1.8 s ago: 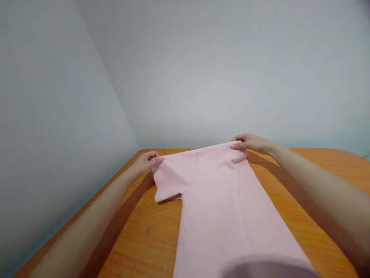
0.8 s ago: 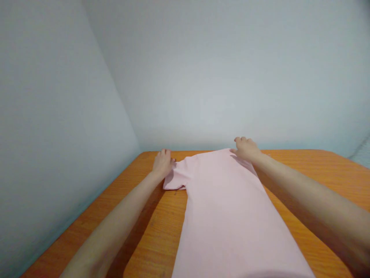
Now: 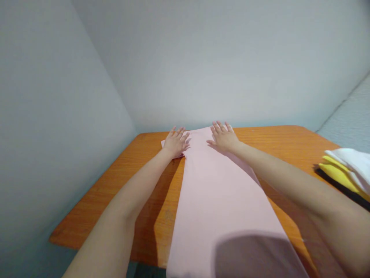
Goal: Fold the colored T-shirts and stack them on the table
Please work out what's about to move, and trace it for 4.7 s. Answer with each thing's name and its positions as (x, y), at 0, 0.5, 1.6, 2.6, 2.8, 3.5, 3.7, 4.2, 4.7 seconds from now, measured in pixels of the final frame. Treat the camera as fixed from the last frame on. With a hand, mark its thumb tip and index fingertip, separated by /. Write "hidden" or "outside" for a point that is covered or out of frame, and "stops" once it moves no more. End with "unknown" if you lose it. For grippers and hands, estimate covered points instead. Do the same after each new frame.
pink T-shirt: (221, 197) (221, 197) (221, 197) (208, 182) (206, 180) (212, 185) stops
left hand: (191, 144)/(190, 135) (205, 176)/(200, 161) (157, 146)/(155, 145) unknown
right hand: (207, 142)/(212, 128) (247, 242)/(234, 200) (184, 158)/(190, 139) (185, 159)/(190, 139) (183, 162)/(189, 146) (194, 150)/(195, 142) (195, 153)/(198, 142) (201, 154)/(204, 140) outside/(273, 245)

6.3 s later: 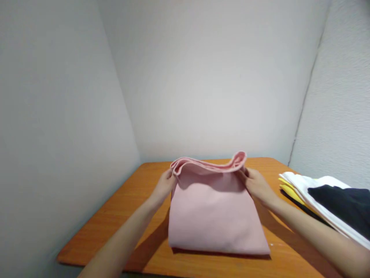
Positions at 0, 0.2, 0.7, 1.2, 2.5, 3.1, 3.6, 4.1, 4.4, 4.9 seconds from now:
pink T-shirt: (215, 208) (208, 200) (204, 200) (241, 220) (362, 221) (344, 216) (197, 202) (146, 172) (118, 140) (112, 186)
black T-shirt with white logo: (302, 208) (302, 208) (302, 208) hidden hidden hidden hidden (179, 146) (155, 144) (147, 170)
yellow T-shirt: (292, 192) (292, 192) (292, 192) hidden hidden hidden hidden (177, 144) (141, 129) (130, 166)
stack of folded white and dark T-shirts: (334, 205) (334, 205) (334, 205) (334, 205) outside (362, 265) (223, 179) (159, 140) (128, 141) (130, 180)
left hand: (183, 191)/(180, 182) (183, 174)/(180, 172) (191, 188)/(188, 188) (237, 189)/(235, 189) outside/(367, 222) (313, 204)/(322, 212) (163, 215)/(181, 204) (109, 204)/(119, 201) (121, 228)/(120, 222) (123, 230)/(126, 223)
right hand: (235, 175)/(232, 180) (226, 175)/(229, 176) (230, 203)/(236, 204) (306, 194)/(299, 190) outside outside (223, 187)/(212, 188) (153, 155)/(154, 147) (142, 161)/(134, 151) (146, 173)/(146, 173)

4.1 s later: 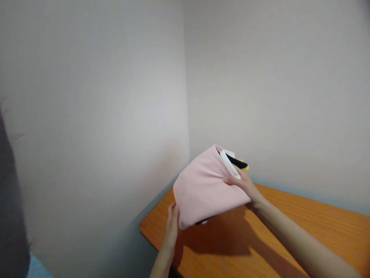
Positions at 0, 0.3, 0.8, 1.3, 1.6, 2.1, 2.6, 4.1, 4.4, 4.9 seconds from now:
pink T-shirt: (205, 187) (180, 145) (171, 182) stops
black T-shirt with white logo: (236, 161) (204, 149) (191, 170) (196, 149) (189, 159) (260, 272) outside outside outside outside
yellow T-shirt: (245, 168) (201, 137) (186, 170) stops
stack of folded white and dark T-shirts: (228, 161) (190, 149) (186, 184) stops
left hand: (179, 211)/(182, 207) (180, 230)/(177, 221) (180, 231)/(181, 223) (179, 229)/(179, 223) (179, 228)/(180, 222) (189, 230)/(190, 221) outside (251, 202)/(247, 182) (244, 219)/(240, 204) (263, 264)/(256, 241)
right hand: (224, 181)/(220, 167) (200, 171)/(194, 159) (198, 180)/(198, 181) (199, 126)/(199, 129) (198, 128)/(200, 133) (304, 252)/(306, 259) outside outside outside outside

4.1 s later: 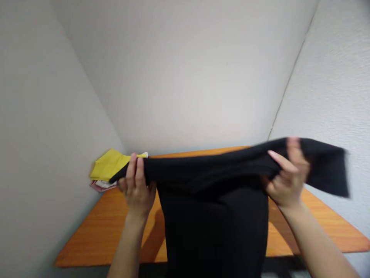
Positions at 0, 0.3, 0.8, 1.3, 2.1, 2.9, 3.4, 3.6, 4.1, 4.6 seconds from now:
black T-shirt with white logo: (214, 212) (206, 198) (205, 199) (205, 199) (205, 199) (205, 199) (205, 199) (205, 199) (206, 205) (202, 202)
left hand: (155, 174)/(148, 159) (166, 186)/(164, 176) (181, 208)/(179, 195) (181, 171)/(174, 165) (192, 178)/(190, 169) (209, 215)/(207, 199) (213, 225)/(210, 205) (219, 227)/(219, 208) (284, 248)/(281, 251) (257, 232)/(253, 220)
right hand: (251, 164)/(257, 146) (229, 187)/(230, 176) (234, 207)/(234, 190) (222, 172)/(228, 163) (213, 185)/(216, 170) (212, 228)/(211, 199) (238, 234)/(240, 207) (249, 210)/(248, 192) (240, 162)/(245, 166) (228, 147)/(229, 147)

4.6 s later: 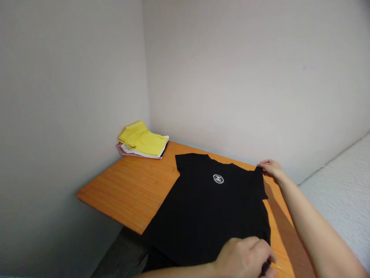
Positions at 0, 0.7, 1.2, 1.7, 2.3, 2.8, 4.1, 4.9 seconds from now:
black T-shirt with white logo: (213, 210) (186, 201) (190, 200) (198, 198) (195, 193) (193, 200) (199, 207) (198, 218)
left hand: outside/(272, 263) (157, 223)/(156, 224) unknown
right hand: (258, 166)/(259, 166) (186, 146)/(188, 147) (193, 153)/(193, 152) (192, 169)/(201, 161) unknown

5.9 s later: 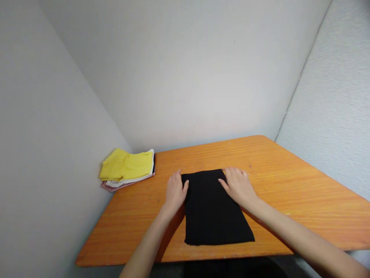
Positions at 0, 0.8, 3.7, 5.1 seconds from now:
black T-shirt with white logo: (213, 208) (213, 211) (312, 182) (312, 182)
yellow T-shirt: (126, 166) (126, 166) (154, 182) (228, 239)
left hand: (194, 184)/(193, 176) (203, 210)/(199, 197) (188, 216)/(193, 201) (130, 277)/(125, 248)
right hand: (217, 183)/(218, 173) (226, 213)/(224, 197) (251, 226)/(251, 215) (317, 243)/(296, 204)

